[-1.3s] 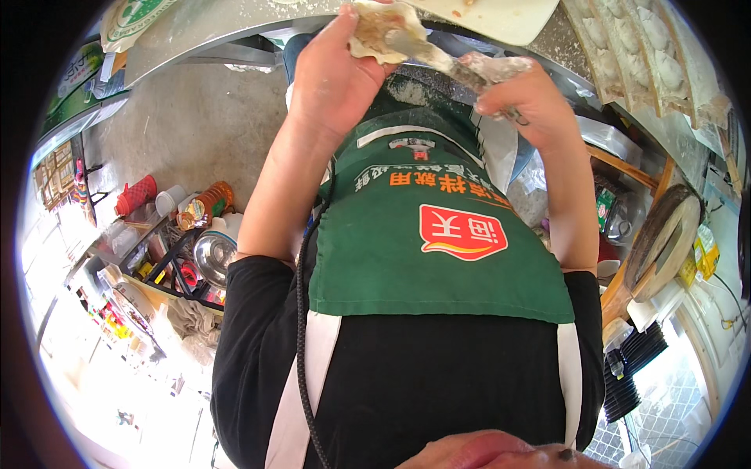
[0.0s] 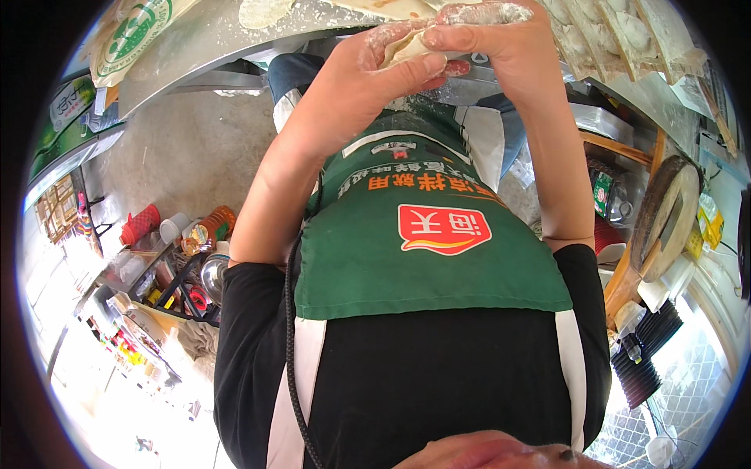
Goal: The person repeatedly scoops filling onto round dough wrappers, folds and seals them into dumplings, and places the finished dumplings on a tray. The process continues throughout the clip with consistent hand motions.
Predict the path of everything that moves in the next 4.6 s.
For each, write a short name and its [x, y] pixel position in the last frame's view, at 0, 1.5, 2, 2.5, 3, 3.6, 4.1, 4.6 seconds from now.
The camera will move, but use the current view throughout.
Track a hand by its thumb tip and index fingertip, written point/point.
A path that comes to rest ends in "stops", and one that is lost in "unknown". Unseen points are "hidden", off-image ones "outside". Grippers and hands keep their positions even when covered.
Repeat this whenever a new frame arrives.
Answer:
round dough wrapper / dumpling: [407, 47] [399, 37] [414, 44] [423, 44] [417, 37] [440, 46] [437, 45] [424, 2]
left hand: [443, 53]/[456, 34] [416, 22]/[449, 14] [405, 36]/[431, 12] [402, 17]/[450, 31] [380, 4]/[431, 8] outside/[445, 9] outside/[440, 4] outside
right hand: [438, 32]/outside [451, 39]/[454, 13] [451, 32]/[453, 22] [442, 16]/[450, 10] [425, 10]/[405, 11] [444, 13]/[414, 22] [460, 6]/[424, 32] [476, 18]/[460, 11]

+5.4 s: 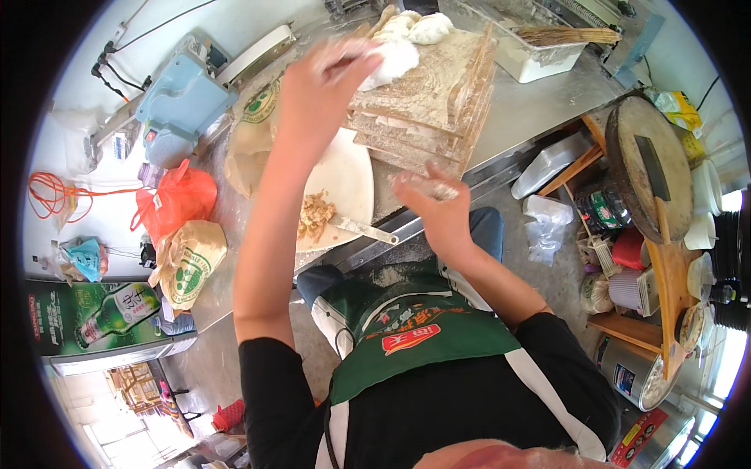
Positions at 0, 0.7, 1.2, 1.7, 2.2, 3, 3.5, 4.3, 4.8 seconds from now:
round dough wrapper / dumpling: [390, 62] [439, 30] [430, 36] stops
round dough wrapper / dumpling: [263, 260] [263, 260] [265, 258] [267, 257] [269, 269] [308, 264] [304, 267] [303, 265] [297, 274]
flat metal filling spatula: [364, 230] [364, 230] [364, 230] [357, 217] [339, 208] [328, 242] [325, 265] [323, 244] [324, 277]
left hand: [372, 65]/[373, 52] [417, 36]/[419, 27] [266, 128]/[244, 107] [279, 261]/[270, 252] [257, 266]/[266, 253] [297, 262]/[306, 245] [291, 267]/[301, 250] [287, 263]/[300, 245] [285, 273]/[296, 253]
right hand: [402, 184]/[400, 175] [406, 204]/[405, 193] [376, 219]/[375, 192] [386, 225]/[371, 208] [370, 215]/[363, 210] [356, 249]/[353, 237] [362, 266]/[342, 260] [349, 251]/[344, 245] [364, 279]/[334, 275]

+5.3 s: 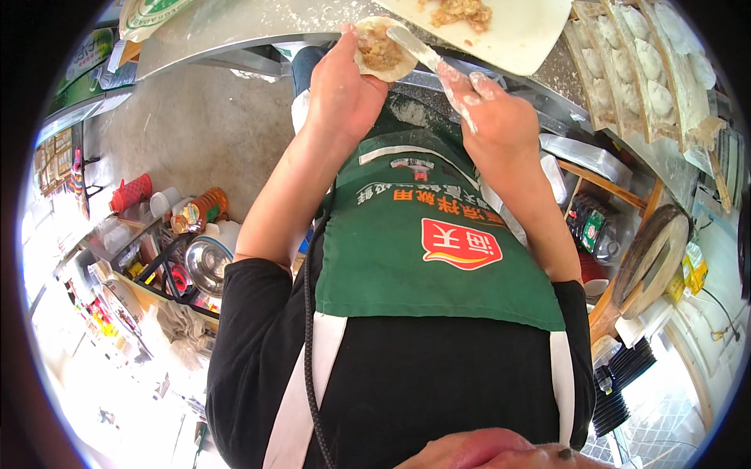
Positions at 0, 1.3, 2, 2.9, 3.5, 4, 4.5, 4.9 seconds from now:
round dough wrapper / dumpling: [384, 48] [390, 27] [461, 59] [488, 77] [477, 67] [482, 74] [491, 77] [489, 81]
flat metal filling spatula: [425, 54] [504, 60] [554, 103] stops
left hand: [348, 31]/[381, 20] [359, 3]/outside [447, 32]/[481, 41] [478, 54]/[507, 63] [447, 29]/[501, 44] [485, 52]/[516, 40] [476, 41]/[505, 72] [481, 31]/[524, 53]
right hand: [452, 95]/[444, 73] [528, 103]/[510, 69] [497, 81]/[501, 63] [511, 58]/[508, 42] [514, 76]/[509, 54] [511, 75]/[510, 39] [502, 70]/[482, 59] [505, 58]/[468, 46]

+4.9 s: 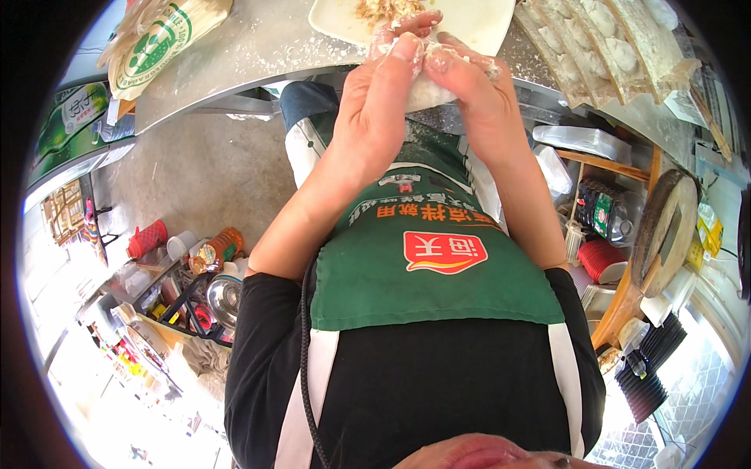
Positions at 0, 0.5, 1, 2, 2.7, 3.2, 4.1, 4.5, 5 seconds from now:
round dough wrapper / dumpling: [427, 84] [426, 94] [428, 96] [484, 46] hidden hidden hidden hidden hidden
left hand: [403, 40]/[457, 47] [398, 51]/[445, 55] [401, 48]/[448, 50] [452, 36]/[466, 25] unknown
right hand: [434, 59]/[403, 58] [432, 60]/[403, 74] [437, 60]/[404, 77] [520, 75]/[541, 57] [563, 116]/[574, 110] [558, 116]/[573, 108] outside outside unknown

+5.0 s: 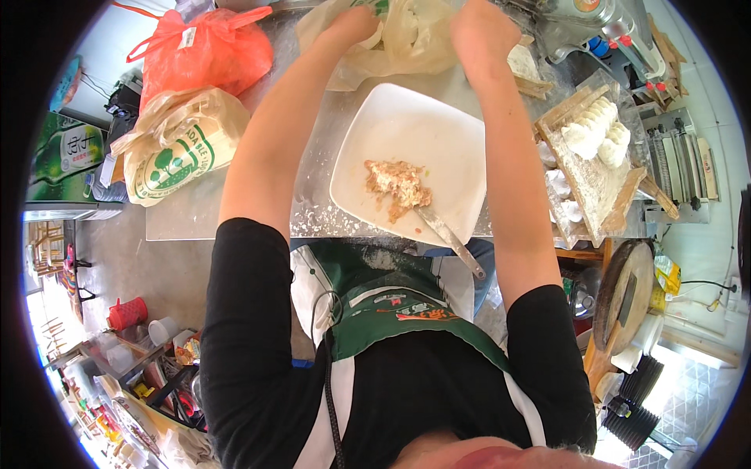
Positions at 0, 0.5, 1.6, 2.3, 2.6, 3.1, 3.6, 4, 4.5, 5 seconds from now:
round dough wrapper / dumpling: hidden hidden hidden hidden [299, 184] [337, 234] [370, 240] [367, 242] [354, 245] [361, 246]
stack of dough wrappers: [371, 35] [359, 37] [307, 176] [317, 235] stops
flat metal filling spatula: [448, 238] [448, 238] [448, 238] [439, 226] [440, 224] [431, 199] [419, 207] [396, 240] [392, 264] [387, 264]
left hand: [379, 19]/[368, 14] [367, 35]/[355, 31] [295, 172]/[300, 150] [292, 205]/[294, 194] [291, 202]/[293, 186] [319, 227]/[334, 211] [354, 233]/[367, 219] [341, 233]/[364, 218] [328, 237]/[345, 221] [329, 237]/[357, 223]
right hand: [465, 13]/[470, 17] [463, 22]/[469, 24] [475, 151]/[483, 144] [449, 238]/[450, 214] [461, 240]/[446, 217] [457, 211]/[459, 194] [444, 225]/[446, 214] [422, 263]/[416, 242] [426, 281]/[405, 263] [422, 285]/[396, 268]

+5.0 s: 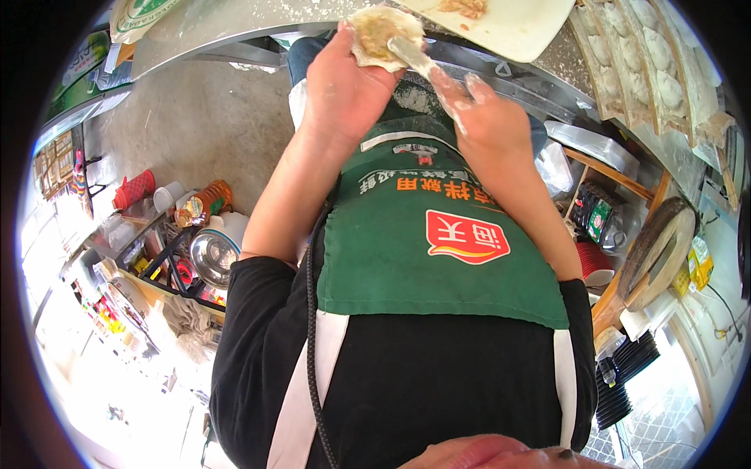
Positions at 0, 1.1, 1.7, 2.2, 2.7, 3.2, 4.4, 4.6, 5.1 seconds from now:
round dough wrapper / dumpling: [385, 36] [384, 23] [462, 43] [461, 61] [484, 58] [499, 72] [486, 55] [481, 70] [491, 74]
flat metal filling spatula: [419, 61] [503, 46] [563, 57] stops
left hand: [342, 20]/[385, 6] [348, 1]/outside [432, 15]/[472, 20] [494, 80]/[500, 60] [503, 53]/[494, 20] [488, 48]/[507, 50] [471, 27]/[503, 55] [475, 37]/[502, 65] [471, 30]/[505, 48]
right hand: [463, 107]/[430, 72] [532, 79]/[512, 38] [494, 79]/[504, 51] [490, 55]/[536, 17] [509, 44]/[505, 25] [510, 50]/[509, 43] [519, 50]/[522, 32] [506, 48]/[484, 36] [516, 46]/[477, 58]

